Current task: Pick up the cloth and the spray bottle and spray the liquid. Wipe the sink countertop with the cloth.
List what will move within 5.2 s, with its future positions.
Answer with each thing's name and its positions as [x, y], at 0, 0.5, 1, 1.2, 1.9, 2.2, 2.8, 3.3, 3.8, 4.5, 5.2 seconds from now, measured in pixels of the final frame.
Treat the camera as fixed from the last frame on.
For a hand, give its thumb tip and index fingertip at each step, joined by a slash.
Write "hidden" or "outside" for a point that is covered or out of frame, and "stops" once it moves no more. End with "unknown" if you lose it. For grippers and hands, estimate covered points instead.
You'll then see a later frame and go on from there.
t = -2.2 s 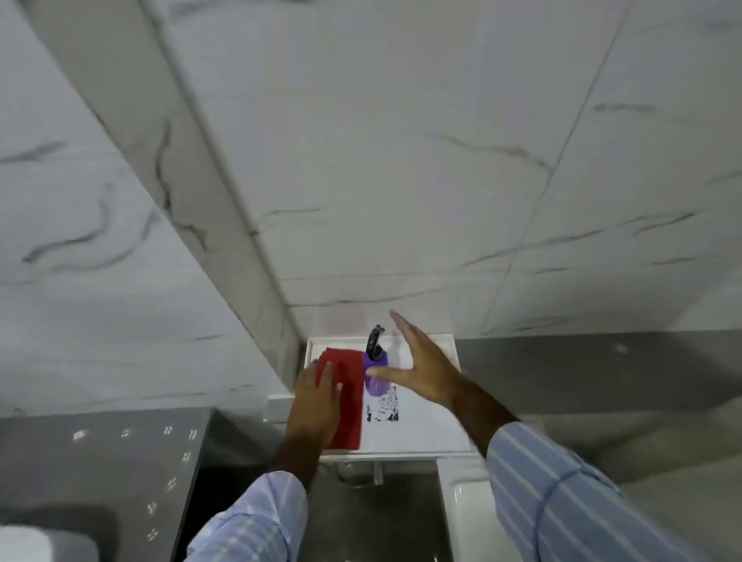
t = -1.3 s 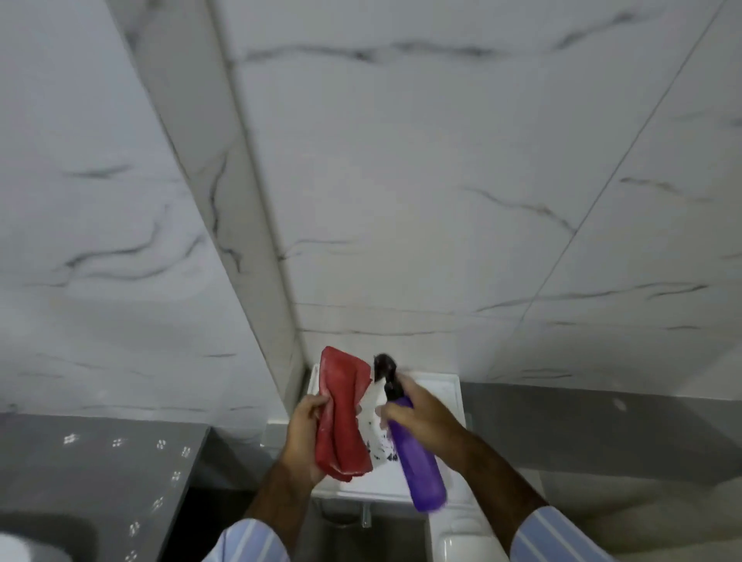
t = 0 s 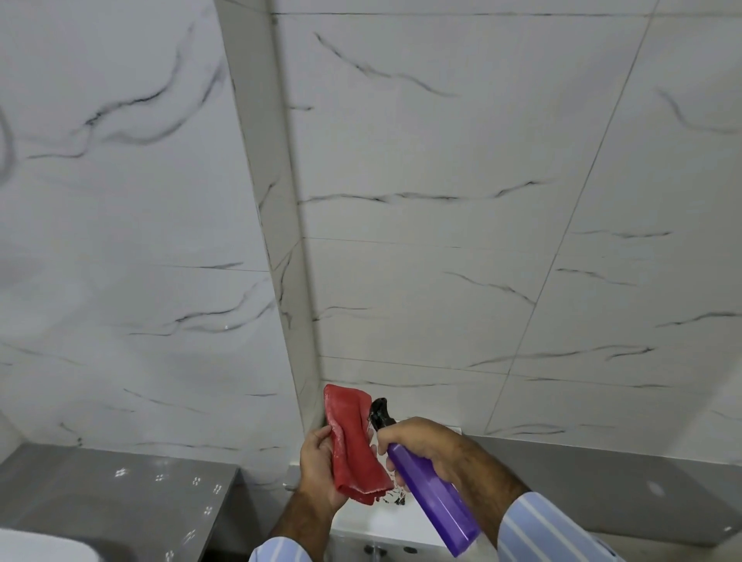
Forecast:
red cloth: [354, 446] [337, 461] [313, 504] [313, 508] [268, 527] [169, 529] [80, 460] [99, 475] [106, 481] [152, 480] [164, 482]
purple spray bottle: [425, 482] [398, 455] [394, 445] [396, 447] [403, 445] [403, 445] hidden hidden hidden hidden hidden
left hand: [332, 429]/[359, 428] [319, 445]/[346, 443] [298, 489]/[324, 488] [298, 492]/[323, 490] [253, 502]/[295, 506] [146, 534]/[183, 531] [28, 476]/[37, 467] [55, 499]/[62, 494] outside stops
right hand: [382, 460]/[381, 463] [374, 421]/[377, 424] [380, 434]/[385, 434] [378, 437]/[389, 434] [291, 453]/[289, 477] [192, 474]/[200, 473] [118, 453]/[116, 445] [142, 477]/[131, 465] [91, 508]/[81, 489] [131, 499]/[136, 473] [142, 503]/[146, 475]

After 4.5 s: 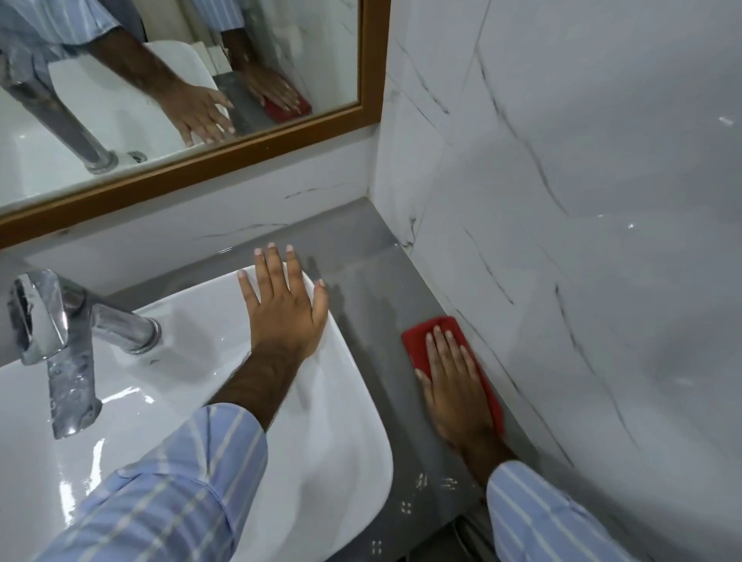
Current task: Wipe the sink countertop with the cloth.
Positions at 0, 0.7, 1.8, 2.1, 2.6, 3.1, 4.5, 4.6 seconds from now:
red cloth: [450, 371] [460, 390] [407, 510] [379, 544] outside outside outside outside
left hand: [318, 281]/[284, 250] [317, 282]/[286, 250] outside outside outside outside unknown
right hand: [422, 370]/[436, 339] [429, 389]/[444, 354] [385, 510]/[406, 460] [349, 545]/[387, 502] outside/[346, 530] outside/[299, 557] outside outside

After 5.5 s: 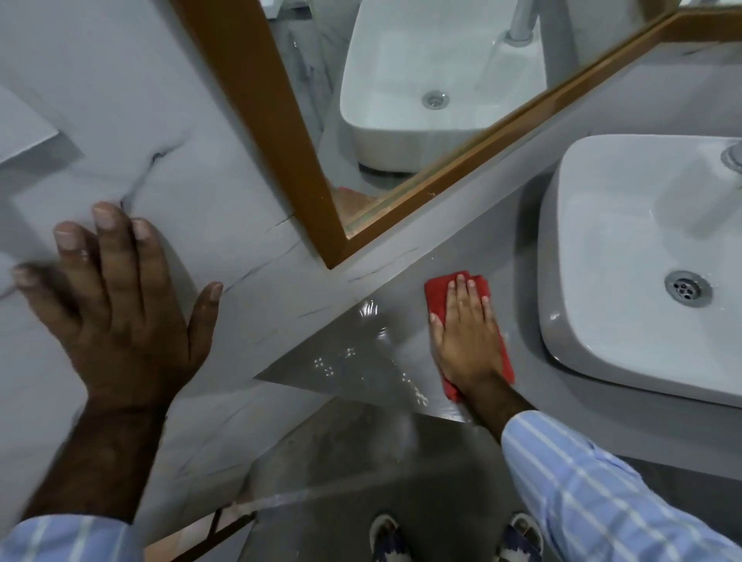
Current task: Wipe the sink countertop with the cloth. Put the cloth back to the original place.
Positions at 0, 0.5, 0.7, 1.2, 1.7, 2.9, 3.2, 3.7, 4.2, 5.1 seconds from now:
red cloth: [467, 333] [427, 366] [416, 362] [331, 378] [567, 421] [446, 369] [447, 370] [464, 362] outside outside
left hand: [205, 276]/[122, 207] [203, 272]/[114, 210] [202, 272]/[110, 216] [216, 272]/[122, 222] [213, 274]/[126, 217] [388, 357]/[364, 321] [429, 339]/[404, 316] [432, 333]/[431, 319] outside outside
right hand: [434, 312]/[456, 283] [396, 357]/[406, 318] [380, 346]/[401, 312] [310, 400]/[303, 360] [542, 405]/[560, 373] [458, 377]/[482, 354] [459, 403]/[489, 378] [490, 409]/[499, 391] outside outside

